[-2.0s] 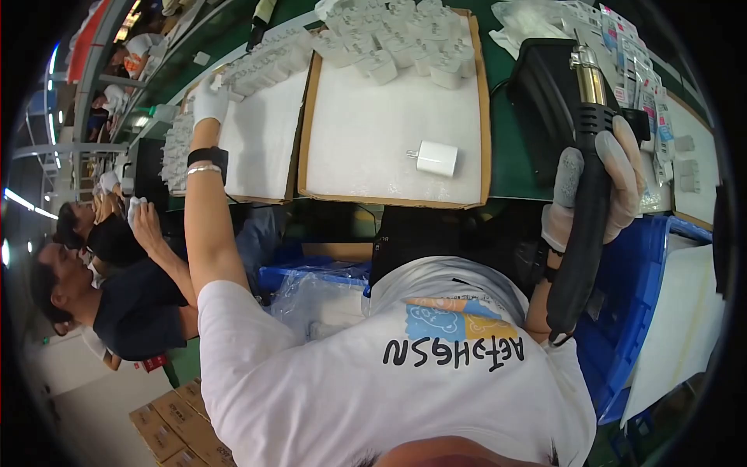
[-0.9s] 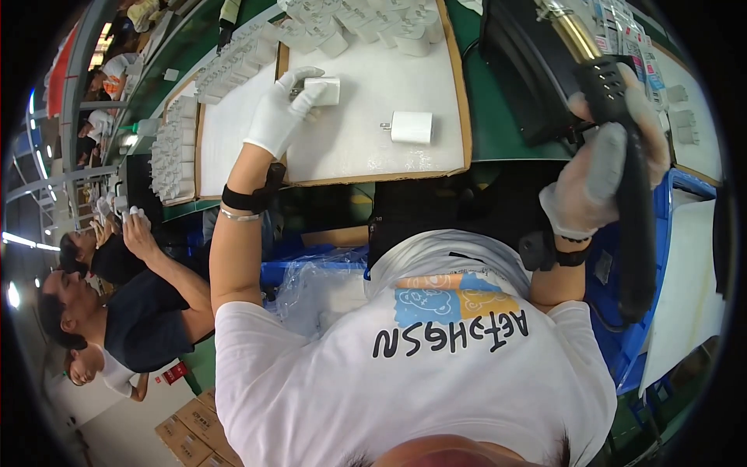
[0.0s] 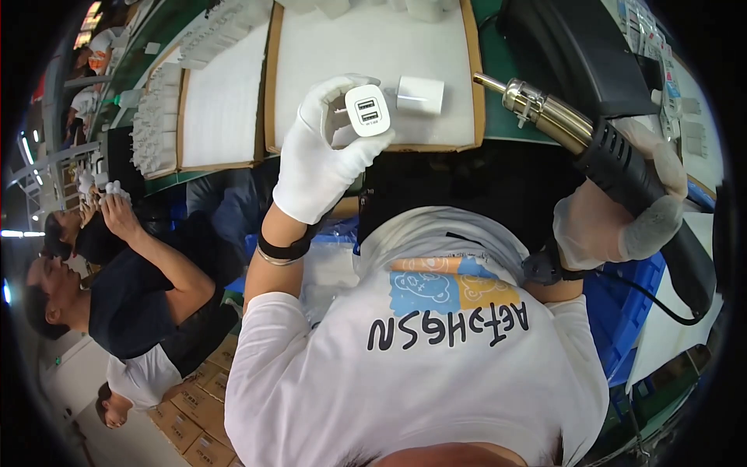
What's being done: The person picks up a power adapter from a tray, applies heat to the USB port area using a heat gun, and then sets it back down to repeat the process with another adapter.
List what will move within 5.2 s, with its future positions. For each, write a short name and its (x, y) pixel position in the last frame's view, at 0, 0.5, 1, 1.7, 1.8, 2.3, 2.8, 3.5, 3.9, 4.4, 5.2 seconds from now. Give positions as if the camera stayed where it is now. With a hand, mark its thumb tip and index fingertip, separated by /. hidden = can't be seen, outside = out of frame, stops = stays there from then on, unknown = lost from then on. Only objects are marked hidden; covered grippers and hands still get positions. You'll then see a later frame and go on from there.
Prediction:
black heat gun with metal nozzle: (621, 169) (561, 196) (529, 194) (537, 178) (528, 190) (500, 186) (510, 178) (516, 189) (528, 190) (536, 187) (560, 203)
white USB power adapter: (368, 111) (387, 135) (387, 134) (367, 142) (364, 137) (363, 131) (366, 132) (369, 133) (376, 133) (378, 130) (401, 139)
left hand: (392, 140)/(361, 83) (406, 157)/(376, 107) (405, 155)/(373, 108) (400, 142)/(380, 117) (396, 137)/(377, 114) (395, 134)/(365, 108) (401, 138)/(365, 107) (398, 138)/(367, 104) (405, 141)/(374, 103) (402, 141)/(372, 101) (425, 148)/(385, 105)
right hand: (673, 224)/(650, 141) (619, 256)/(612, 173) (552, 255)/(579, 177) (585, 246)/(575, 163) (570, 243)/(564, 163) (519, 233)/(537, 150) (540, 243)/(563, 166) (536, 235)/(566, 161) (541, 241)/(573, 168) (548, 239)/(585, 164) (596, 257)/(598, 189)

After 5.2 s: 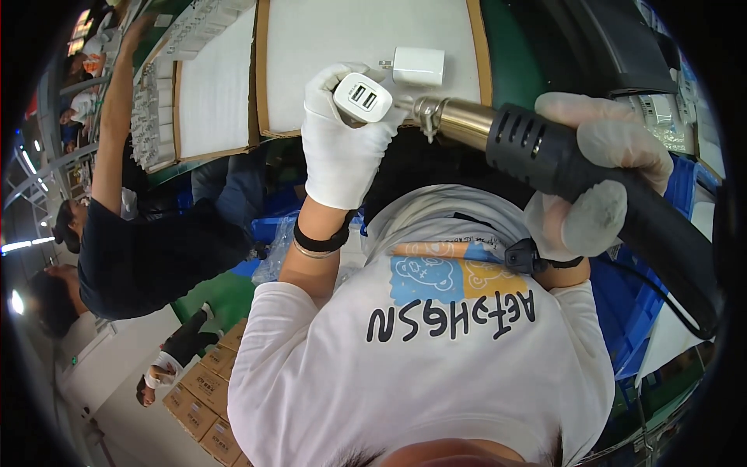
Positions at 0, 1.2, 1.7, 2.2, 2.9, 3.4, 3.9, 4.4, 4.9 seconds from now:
black heat gun with metal nozzle: (545, 155) (504, 135) (505, 140) (502, 130) (487, 106) (486, 94) (486, 99) (455, 99) (552, 65)
white USB power adapter: (362, 99) (343, 93) (346, 91) (344, 91) (330, 86) (322, 76) (301, 85) (314, 85) (278, 88)
left hand: (405, 114)/(359, 73) (387, 101)/(340, 69) (382, 97)/(340, 65) (380, 101)/(339, 67) (367, 94)/(331, 68) (347, 83)/(319, 53) (269, 71)/(326, 54) (332, 94)/(303, 59) (286, 97)/(272, 68)
right hand: (592, 220)/(591, 139) (536, 187)/(550, 116) (541, 192)/(560, 114) (549, 194)/(559, 112) (530, 152)/(545, 86) (563, 174)/(536, 68) (567, 138)/(524, 60) (504, 132)/(494, 58) (596, 123)/(596, 54)

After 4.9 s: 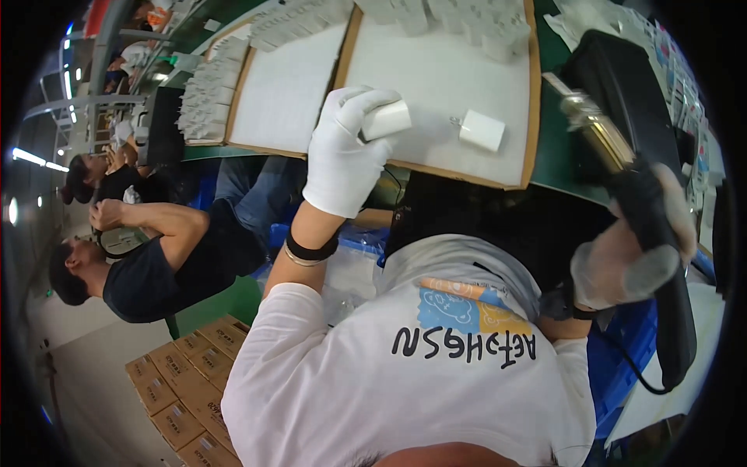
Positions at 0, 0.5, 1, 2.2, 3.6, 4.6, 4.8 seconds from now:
black heat gun with metal nozzle: (642, 204) (688, 168) (689, 170) (689, 218) (554, 225) (559, 249) (562, 244)
white USB power adapter: (386, 120) (308, 29) hidden hidden hidden hidden hidden
white USB power adapter: hidden hidden hidden (415, 91) (424, 148) (438, 158) (439, 157)
left hand: (390, 132)/(389, 99) (304, 38)/(320, 23) (340, 8)/outside (442, 122)/(424, 64) (445, 172)/(421, 126) (458, 178)/(433, 132) (458, 178)/(434, 133)
right hand: (658, 260)/(671, 201) (687, 170)/(702, 155) (672, 170)/(702, 169) (699, 250)/(700, 195) (567, 277)/(584, 222) (563, 304)/(593, 241) (563, 306)/(598, 238)

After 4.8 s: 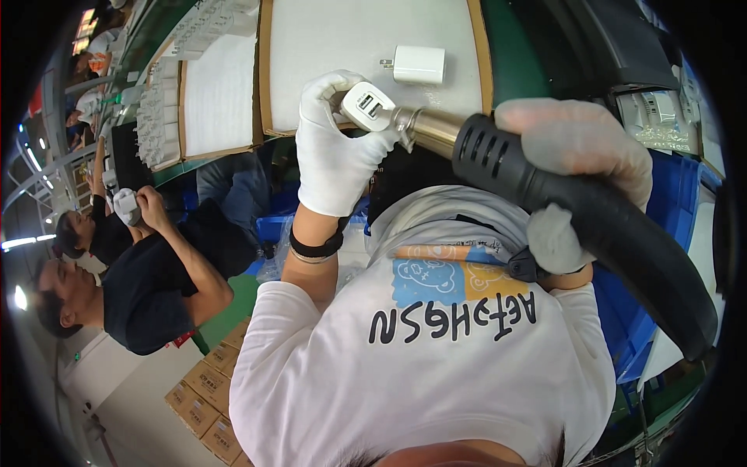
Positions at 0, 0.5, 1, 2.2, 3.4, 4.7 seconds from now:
black heat gun with metal nozzle: (514, 168) (513, 166) (527, 156) (535, 197) (554, 121) (665, 98)
white USB power adapter: (369, 107) (370, 107) (357, 110) (368, 108) (337, 92) (270, 91)
left hand: (398, 124)/(354, 84) (401, 124)/(354, 84) (401, 124)/(356, 90) (408, 109)/(384, 81) (379, 93)/(345, 62) (304, 100)/(263, 72)
right hand: (534, 251)/(565, 150) (522, 258)/(552, 153) (560, 239)/(584, 147) (565, 260)/(582, 180) (659, 223)/(652, 171) unknown

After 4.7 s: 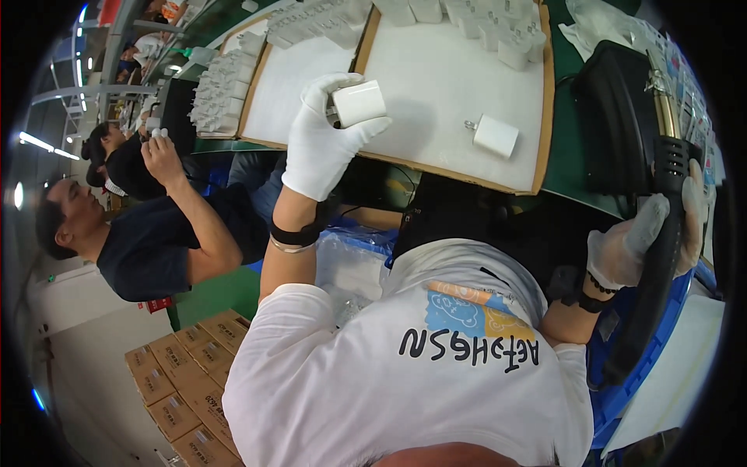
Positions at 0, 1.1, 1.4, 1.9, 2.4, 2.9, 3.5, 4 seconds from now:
black heat gun with metal nozzle: (666, 193) (669, 187) (668, 190) (668, 189) (674, 244) (586, 242) (566, 232) (567, 229)
white USB power adapter: (514, 53) (514, 53) (519, 44) (506, 62) (431, 86) (445, 146) stops
left hand: (386, 124)/(358, 85) (476, 30)/(476, 2) (524, 60)/(509, 35) (523, 86)/(492, 54) (455, 116)/(442, 55) (452, 174)/(446, 119) (455, 176)/(450, 122) (457, 173)/(453, 121)
right hand: (666, 196)/(691, 183) (640, 194)/(688, 197) (642, 200)/(686, 199) (665, 211)/(684, 186) (687, 293)/(691, 229) (612, 292)/(613, 228) (576, 283)/(593, 221) (578, 272)/(593, 214)

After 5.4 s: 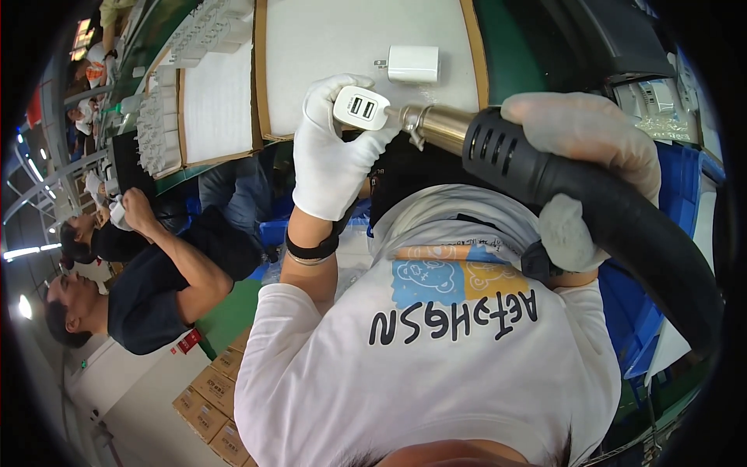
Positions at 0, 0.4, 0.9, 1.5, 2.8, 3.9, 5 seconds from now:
black heat gun with metal nozzle: (522, 163) (528, 148) (535, 154) (519, 156) (519, 146) (509, 160) (516, 145)
white USB power adapter: (362, 109) (359, 106) (359, 102) (348, 107) (352, 108) (347, 102) (350, 99)
left hand: (395, 128)/(365, 88) (395, 125)/(363, 86) (396, 121)/(362, 79) (386, 110)/(362, 80) (385, 109)/(361, 76) (386, 111)/(346, 74) (385, 111)/(348, 65)
right hand: (548, 235)/(568, 142) (557, 230)/(570, 137) (552, 234)/(567, 134) (553, 234)/(559, 135) (541, 229)/(556, 137) (532, 244)/(549, 141) (539, 229)/(556, 134)

